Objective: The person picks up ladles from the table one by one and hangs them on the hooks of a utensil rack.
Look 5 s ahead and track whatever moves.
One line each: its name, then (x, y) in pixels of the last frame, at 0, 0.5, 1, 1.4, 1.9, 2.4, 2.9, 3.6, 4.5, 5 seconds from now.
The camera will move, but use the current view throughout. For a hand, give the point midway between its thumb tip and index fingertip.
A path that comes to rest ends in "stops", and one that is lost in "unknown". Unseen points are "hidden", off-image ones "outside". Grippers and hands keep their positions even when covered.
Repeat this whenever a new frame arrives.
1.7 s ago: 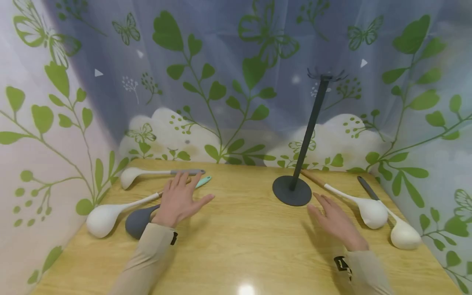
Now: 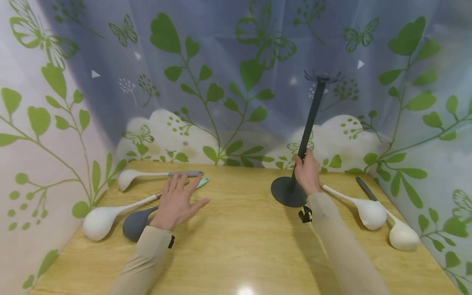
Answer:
black utensil rack: (303, 147) (296, 150) (284, 152) (275, 155) (269, 158) (266, 161) stops
dark ladle with mint green handle: (151, 211) (151, 211) (151, 211) (151, 211) (151, 211) (151, 211) (177, 198) (177, 197) (177, 196) (181, 186)
left hand: (207, 185) (205, 186) (195, 187) (191, 187) (187, 189) (180, 193) (179, 199) (177, 199) (175, 197) (182, 188)
right hand: (296, 152) (287, 158) (275, 163) (267, 167) (261, 172) (257, 175) (255, 177) (260, 169) (274, 159) (275, 144)

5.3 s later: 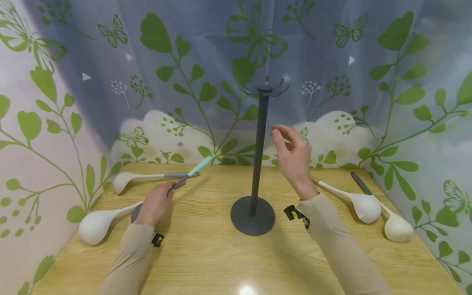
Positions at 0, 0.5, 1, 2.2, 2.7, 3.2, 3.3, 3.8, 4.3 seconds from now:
dark ladle with mint green handle: (177, 184) (180, 179) (182, 180) (196, 161) (201, 150) (210, 137) (212, 136) (216, 133) (220, 130)
left hand: (179, 185) (181, 181) (182, 182) (196, 166) (205, 156) (214, 144) (215, 142) (217, 137) (220, 134)
right hand: (271, 131) (283, 101) (275, 88) (269, 90) stops

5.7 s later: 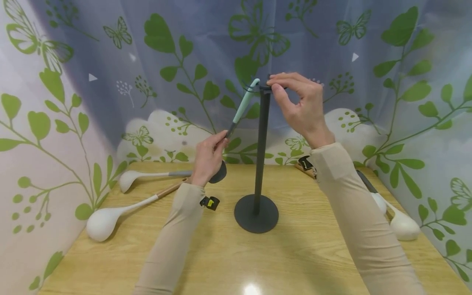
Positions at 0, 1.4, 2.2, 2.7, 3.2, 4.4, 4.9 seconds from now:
dark ladle with mint green handle: (229, 132) (248, 139) stops
left hand: (228, 136) (248, 147) (245, 154) (236, 162) (224, 170) (197, 177) (180, 179)
right hand: (269, 88) (264, 93) stops

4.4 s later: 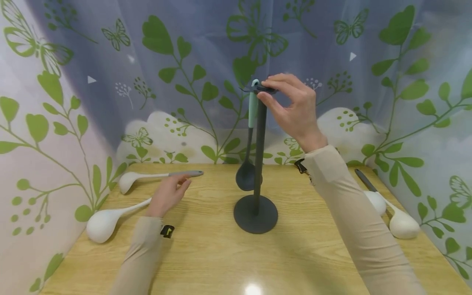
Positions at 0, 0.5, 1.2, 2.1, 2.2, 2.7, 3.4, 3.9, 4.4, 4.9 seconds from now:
white ladle with wooden handle: (140, 205) (140, 205) (140, 205) (149, 201) (149, 201) (147, 202) (145, 203) (146, 202) (147, 194) (153, 182)
left hand: (196, 177) (179, 180) (158, 187) (148, 201) (147, 202) (146, 203) (145, 205) (145, 204) (150, 197) (155, 185)

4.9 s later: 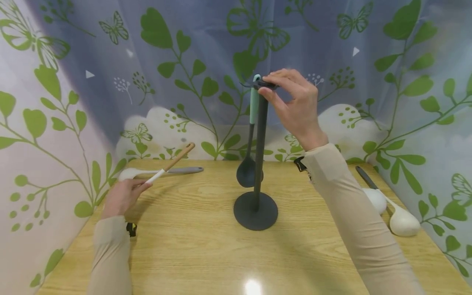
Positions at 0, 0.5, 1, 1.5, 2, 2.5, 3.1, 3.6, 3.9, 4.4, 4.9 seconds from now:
white ladle with wooden handle: (151, 180) (162, 169) (170, 163) (183, 156) (195, 147) (201, 144) (210, 138) (215, 137) (218, 138) (221, 138) (223, 140)
left hand: (155, 181) (165, 172) (174, 170) (186, 164) (197, 157) (203, 152) (211, 148) (215, 147) (218, 148) (220, 151) (222, 152)

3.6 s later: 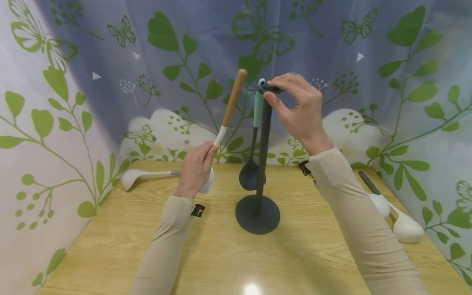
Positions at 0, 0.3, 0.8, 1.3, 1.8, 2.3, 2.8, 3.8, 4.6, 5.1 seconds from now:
white ladle with wooden handle: (218, 139) (222, 140) (225, 141) (227, 142) (231, 144) (234, 145) (238, 145) (241, 143) stops
left hand: (218, 150) (221, 151) (224, 154) (225, 155) (229, 157) (233, 158) (234, 160) (239, 155) (226, 159) (217, 162)

